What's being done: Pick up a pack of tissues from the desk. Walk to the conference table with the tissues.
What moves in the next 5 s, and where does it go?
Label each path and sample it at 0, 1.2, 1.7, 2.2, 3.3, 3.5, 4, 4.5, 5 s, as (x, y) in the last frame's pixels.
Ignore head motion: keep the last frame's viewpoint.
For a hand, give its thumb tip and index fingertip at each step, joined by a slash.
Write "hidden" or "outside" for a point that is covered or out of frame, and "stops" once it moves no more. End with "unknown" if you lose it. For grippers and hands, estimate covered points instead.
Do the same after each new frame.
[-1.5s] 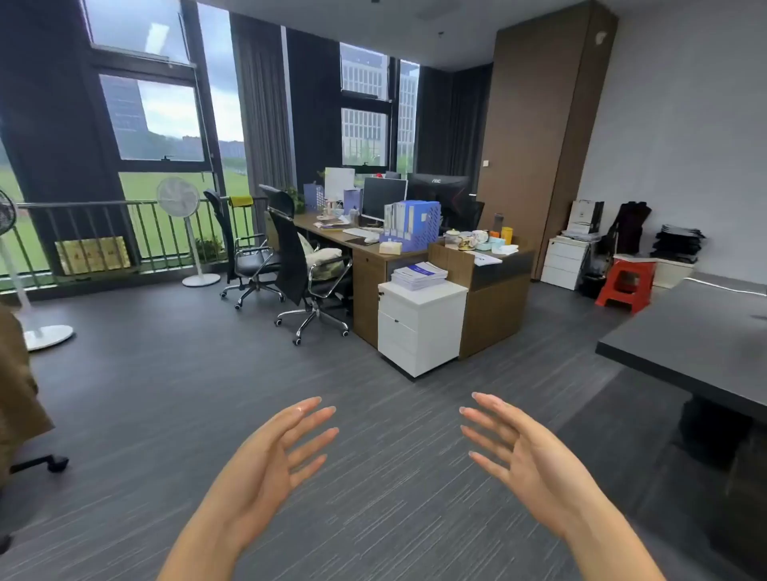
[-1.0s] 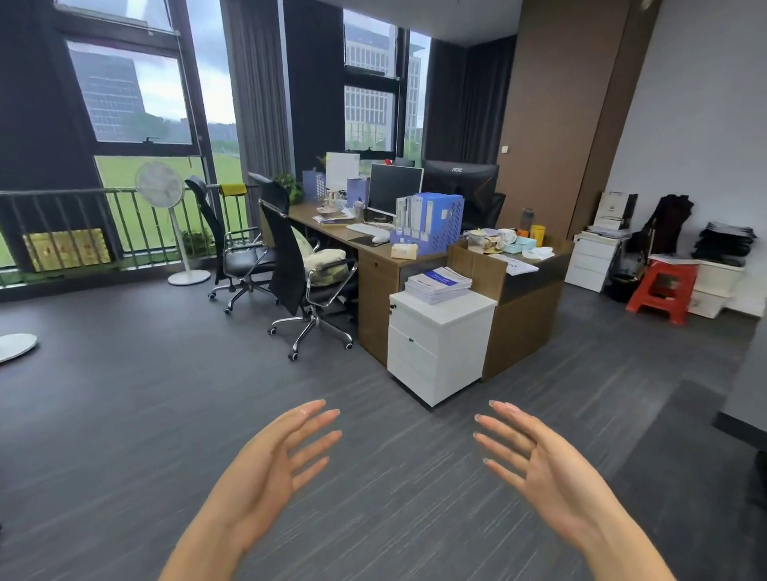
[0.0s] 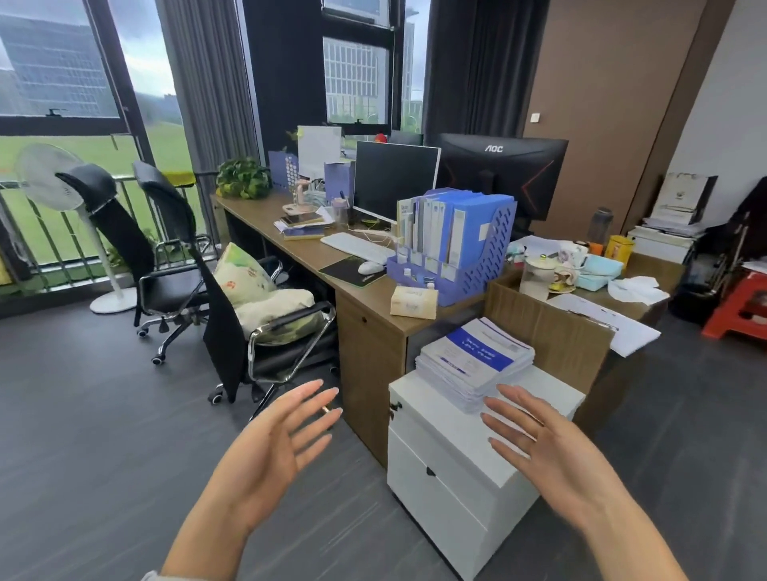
beige soft pack of tissues: (415, 302) (414, 299) (433, 308) (560, 396) hidden hidden hidden hidden hidden
left hand: (304, 393)/(326, 379) (394, 294)/(398, 302) (395, 324)/(394, 332) (527, 374)/(533, 380) unknown
right hand: (514, 385)/(493, 380) (430, 292)/(432, 298) (450, 283)/(456, 290) (587, 387)/(575, 377) unknown

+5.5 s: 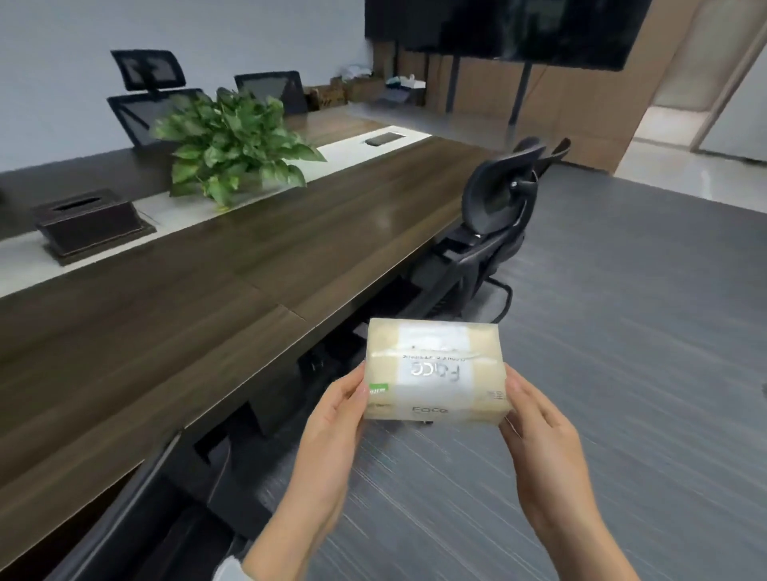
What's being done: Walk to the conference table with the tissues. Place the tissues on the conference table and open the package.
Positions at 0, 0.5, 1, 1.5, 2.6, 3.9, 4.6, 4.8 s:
beige soft pack of tissues: (435, 370) (306, 265) (220, 279) (209, 286) (217, 291) (219, 284) stops
left hand: (369, 386)/(379, 362) (264, 265)/(266, 251) (189, 273)/(187, 264) (181, 277)/(175, 275) (210, 273)/(199, 260) (175, 273)/(158, 256) (103, 247)/(104, 251) (88, 228)/(61, 232)
right hand: (504, 383)/(488, 363) (338, 241)/(327, 234) (243, 249)/(231, 249) (223, 249)/(212, 242) (209, 264)/(205, 265) (214, 225)/(210, 205) (181, 211)/(181, 218) (139, 216)/(146, 210)

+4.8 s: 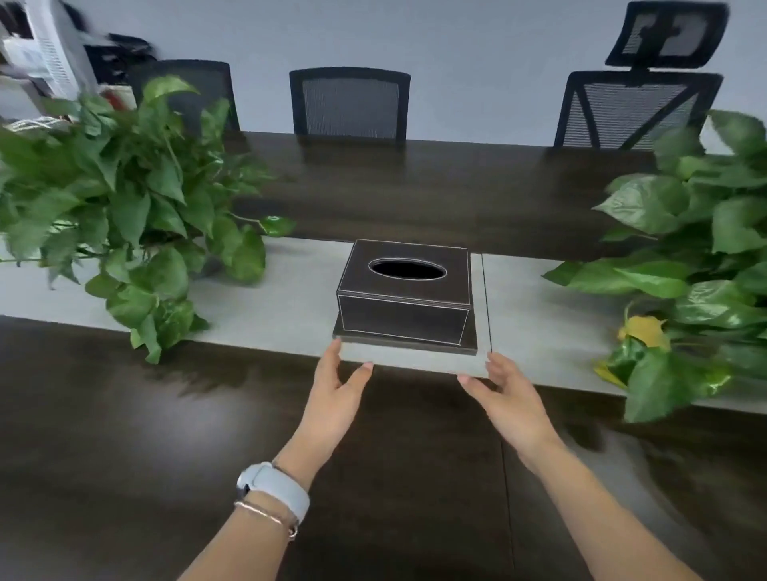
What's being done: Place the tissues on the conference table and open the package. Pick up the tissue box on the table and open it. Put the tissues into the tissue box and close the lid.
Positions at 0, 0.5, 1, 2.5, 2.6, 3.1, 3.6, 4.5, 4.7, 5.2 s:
dark brown leather tissue box: (405, 291) (407, 289) (303, 487) outside outside outside outside outside outside outside
left hand: (368, 360)/(342, 330) (353, 336)/(352, 300) (163, 457)/(154, 414) outside outside outside outside outside outside outside
right hand: (458, 374)/(484, 345) (436, 325)/(447, 304) (409, 428)/(427, 375) outside outside unknown

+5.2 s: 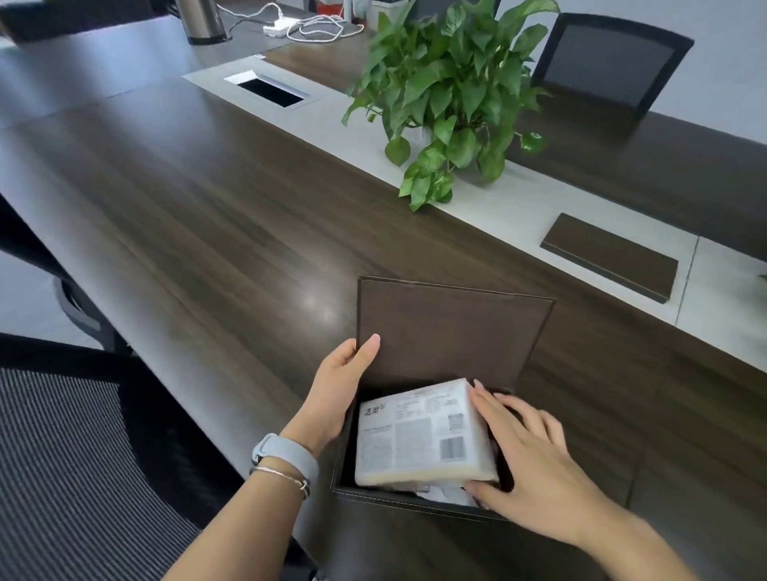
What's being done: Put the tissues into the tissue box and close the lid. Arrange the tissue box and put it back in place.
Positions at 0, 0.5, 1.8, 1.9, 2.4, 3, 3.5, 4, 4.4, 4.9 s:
beige soft pack of tissues: (423, 437) (428, 450) hidden hidden (582, 359) (612, 403) (606, 405) (617, 400) (619, 400) (647, 349)
dark brown leather tissue box: (431, 413) (432, 418) (432, 446) (433, 445) (581, 392) (613, 419) (603, 418) (609, 417) (611, 419) (641, 369)
left hand: (380, 335)/(390, 348) (377, 336)/(382, 364) (359, 398)/(346, 357) (366, 393)/(364, 367) (481, 301)/(490, 302) (556, 386)/(566, 377) (610, 385)/(598, 382) (605, 367)/(602, 370) (550, 336)/(558, 325) (553, 319)/(559, 331)
right hand: (460, 482)/(468, 381) (458, 449)/(477, 439) (501, 434)/(526, 385) (496, 434)/(504, 395) (695, 419)/(653, 393) (653, 478)/(697, 445) (635, 404)/(630, 403) (634, 405)/(646, 388) (743, 444)/(764, 425) (676, 415)/(685, 397)

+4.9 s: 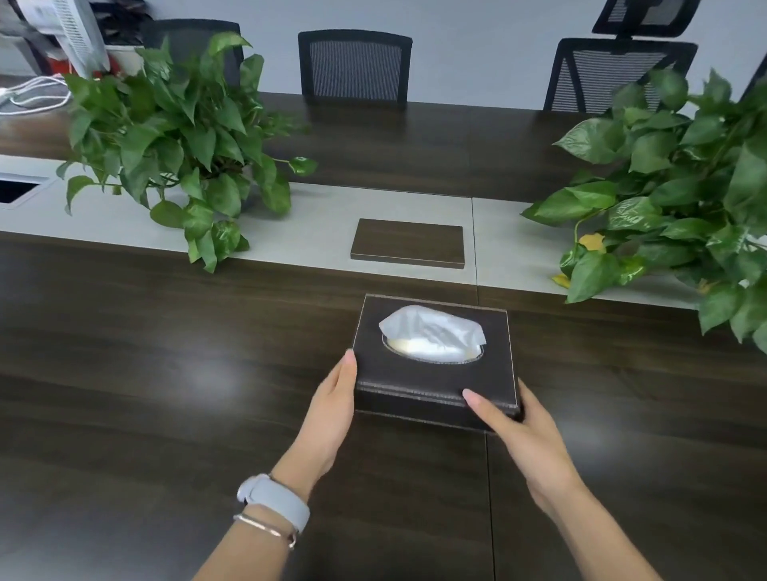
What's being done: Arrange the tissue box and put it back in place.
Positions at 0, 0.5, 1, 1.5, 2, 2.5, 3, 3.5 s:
beige soft pack of tissues: (433, 341) (416, 190) (410, 192) stops
dark brown leather tissue box: (434, 363) (418, 211) (410, 214) (411, 217) stops
left hand: (351, 350)/(371, 350) (363, 198)/(375, 208) (369, 201)/(370, 205) (380, 242)/(368, 229) (381, 241)/(368, 229) (379, 245)/(370, 229) (375, 254)/(362, 231) (377, 251)/(358, 228)
right hand: (465, 399)/(480, 365) (433, 227)/(452, 217) (428, 230)/(445, 216) (435, 248)/(446, 235) (436, 246)/(448, 231) (435, 247)/(448, 235) (442, 257)/(456, 241) (448, 258)/(473, 242)

